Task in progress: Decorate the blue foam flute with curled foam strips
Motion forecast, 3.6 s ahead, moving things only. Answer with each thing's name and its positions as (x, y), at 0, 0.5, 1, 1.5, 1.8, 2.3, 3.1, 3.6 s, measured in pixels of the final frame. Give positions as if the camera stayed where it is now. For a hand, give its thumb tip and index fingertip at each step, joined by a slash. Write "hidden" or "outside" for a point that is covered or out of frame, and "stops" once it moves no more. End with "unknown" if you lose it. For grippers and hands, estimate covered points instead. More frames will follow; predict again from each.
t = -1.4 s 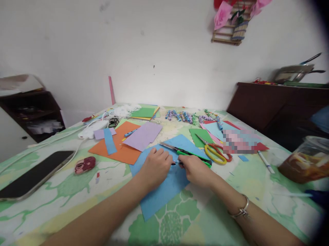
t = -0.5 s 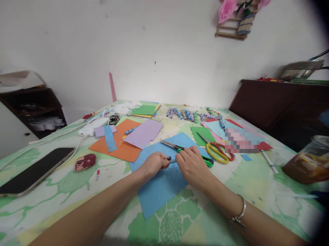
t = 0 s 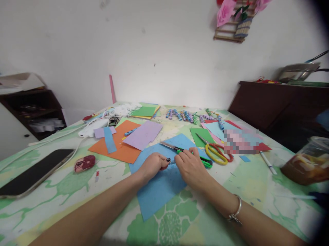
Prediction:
thin curled blue foam strip: (172, 162) (172, 163) (172, 162) (172, 163) (172, 164) (172, 164) (175, 149) (170, 148)
left hand: (171, 164)/(161, 166) (170, 166)/(162, 166) (170, 165)/(161, 166) (171, 166)/(161, 167) (171, 167)/(165, 172) (171, 165)/(169, 172) (179, 157)/(175, 160) (175, 153)/(173, 156)
right hand: (180, 159)/(179, 166) (179, 159)/(179, 167) (179, 160)/(178, 167) (178, 160)/(178, 168) (178, 163)/(178, 170) (178, 164)/(176, 169) (193, 134)/(195, 128) (201, 130)/(201, 130)

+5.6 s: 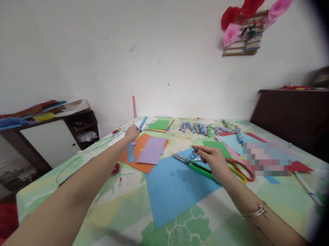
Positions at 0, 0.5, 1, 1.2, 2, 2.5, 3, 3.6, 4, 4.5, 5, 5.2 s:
blue dotted foam flute: (142, 124) (191, 150) (200, 157) (200, 158) (192, 157) (190, 163) (194, 168) (195, 169) (195, 170) (195, 171) (192, 194) (192, 200)
thin curled blue foam strip: (195, 154) (204, 157) (205, 160) (205, 161) (191, 159) (186, 158) (185, 163) (183, 163) (186, 165) (185, 167) (182, 174) (183, 176)
left hand: (144, 130)/(143, 128) (190, 158)/(189, 155) (195, 171)/(196, 166) (195, 171)/(195, 168) (191, 171)/(191, 167) (187, 158)/(191, 153) (187, 149)/(190, 147) (189, 149)/(191, 146) (190, 151)/(191, 147) (189, 151)/(190, 149) (188, 156)/(189, 158) (189, 160)/(191, 163)
right hand: (196, 150)/(192, 147) (203, 144)/(199, 143) (204, 143)/(205, 144) (204, 144)/(204, 145) (200, 150)/(201, 147) (199, 148)/(199, 145) (192, 153)/(193, 148) (192, 153)/(192, 147) (194, 154)/(194, 148) (192, 153)/(193, 144) (187, 170)/(179, 167) (187, 177)/(181, 165)

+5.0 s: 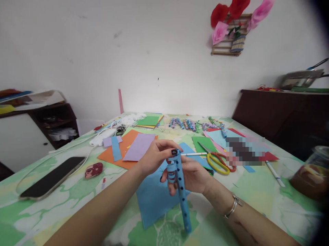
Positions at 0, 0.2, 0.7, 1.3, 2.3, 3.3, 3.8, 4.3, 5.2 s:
blue dotted foam flute: (182, 191) (183, 198) (181, 197) (177, 178) (181, 168) (181, 166) (182, 181) (175, 168) (167, 148)
thin curled blue foam strip: (171, 170) (172, 171) (170, 164) (163, 152) (171, 158) (168, 156) (170, 157) (169, 153) (167, 158)
left hand: (178, 152)/(179, 153) (178, 155)/(181, 158) (176, 152)/(178, 154) (168, 141)/(169, 143) (172, 142)/(171, 142) (170, 143)/(171, 143) (170, 143)/(171, 143) (163, 137)/(164, 136) (149, 128)/(149, 128)
right hand: (176, 165)/(168, 163) (176, 173)/(170, 161) (177, 168)/(174, 157) (171, 160)/(172, 161) (176, 150)/(174, 148) (170, 165)/(169, 160) (170, 164)/(174, 158) (175, 155)/(172, 157) (160, 173)/(157, 175)

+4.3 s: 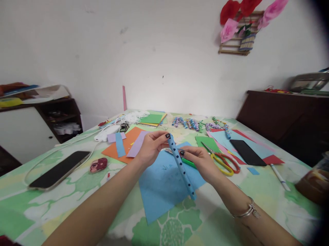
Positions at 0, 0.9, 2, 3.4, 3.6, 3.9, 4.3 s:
blue dotted foam flute: (181, 167) (173, 146) (159, 138) (161, 146) (160, 146) (158, 147) (157, 148)
thin curled blue foam strip: (175, 152) (172, 157) (169, 151) (167, 154) (165, 154) (165, 159) (161, 160)
left hand: (170, 135)/(170, 134) (155, 125)/(155, 126) (144, 121)/(143, 122) (147, 124)/(145, 125) (145, 124)/(144, 124) (146, 123)/(144, 124) (148, 124)/(147, 124)
right hand: (181, 154)/(178, 156) (164, 171)/(161, 172) (169, 165)/(166, 158) (175, 158)/(179, 158) (174, 160)/(176, 158) (174, 165)/(173, 160) (165, 171)/(169, 164)

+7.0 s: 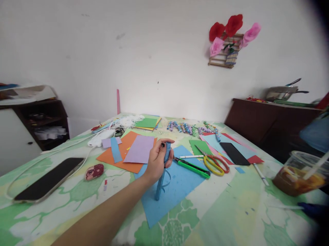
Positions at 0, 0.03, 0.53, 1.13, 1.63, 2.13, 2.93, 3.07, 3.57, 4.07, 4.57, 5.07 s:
dark blue hot glue gun: (316, 212) (316, 212) (259, 189) (220, 174) (215, 172) (214, 174) (225, 184) (234, 188) (276, 207) stops
left hand: (167, 143)/(173, 143) (167, 142)/(173, 143) (164, 142)/(171, 143) (166, 144)/(175, 146) (169, 147)/(178, 149) (168, 147)/(178, 149) (168, 147)/(177, 149) (167, 147)/(177, 149) (166, 147)/(176, 148) (167, 148)/(177, 148) (167, 149)/(177, 149) (167, 149)/(178, 151)

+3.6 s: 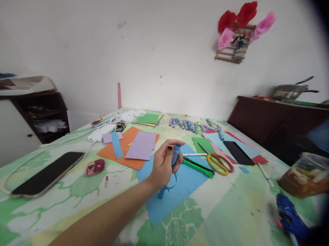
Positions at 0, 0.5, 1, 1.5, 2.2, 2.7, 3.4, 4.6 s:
blue dotted foam flute: (169, 172) (172, 173) (172, 171) (172, 171) (173, 170) (176, 167) (172, 167) (181, 156)
thin curled blue foam strip: (173, 182) (176, 183) (176, 181) (176, 181) (177, 181) (178, 182) (174, 178) (183, 166)
left hand: (172, 144)/(183, 146) (174, 145)/(184, 146) (174, 146)/(184, 147) (174, 146)/(185, 150) (173, 145)/(184, 148) (175, 147)/(185, 148) (174, 143)/(174, 137) (186, 154)/(181, 147)

